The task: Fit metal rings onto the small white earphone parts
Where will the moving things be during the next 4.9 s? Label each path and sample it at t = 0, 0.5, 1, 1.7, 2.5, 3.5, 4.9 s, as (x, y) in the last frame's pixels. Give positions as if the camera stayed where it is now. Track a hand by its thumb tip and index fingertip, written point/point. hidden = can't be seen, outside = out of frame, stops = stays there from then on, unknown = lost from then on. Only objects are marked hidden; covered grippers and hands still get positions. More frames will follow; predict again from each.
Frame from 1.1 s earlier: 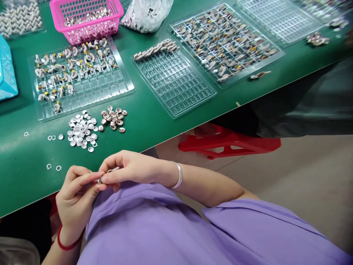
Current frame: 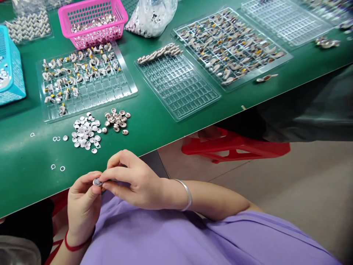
small white earphone part: (98, 183) (100, 188) (107, 183) (106, 183) (108, 183) (107, 181) (103, 179)
left hand: (101, 186)/(95, 177) (103, 191)/(96, 186) (110, 185)/(105, 180) (111, 185)/(105, 183) (112, 186)/(105, 182) (107, 186)/(105, 181) (108, 183)/(103, 179)
right hand: (105, 184)/(99, 183) (106, 188)/(98, 193) (108, 186)/(108, 186) (108, 186)/(108, 185) (112, 183)/(114, 176) (117, 193)/(108, 192) (118, 190)/(107, 190)

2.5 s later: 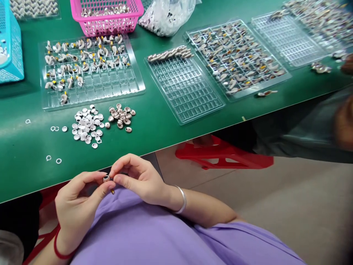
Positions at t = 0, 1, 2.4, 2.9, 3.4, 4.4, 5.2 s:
small white earphone part: (108, 179) (107, 176) (103, 174) (105, 175) (105, 176) (110, 178) (114, 186)
left hand: (111, 183)/(104, 177) (105, 182)/(104, 176) (107, 179)/(102, 174) (108, 179)/(102, 175) (108, 181)/(102, 176) (108, 181)/(102, 174) (107, 185)/(113, 181)
right hand: (113, 179)/(115, 172) (117, 190)/(109, 189) (119, 188)/(109, 186) (117, 179)/(110, 176) (115, 181)/(113, 176) (111, 182)/(109, 176) (111, 190)/(112, 188)

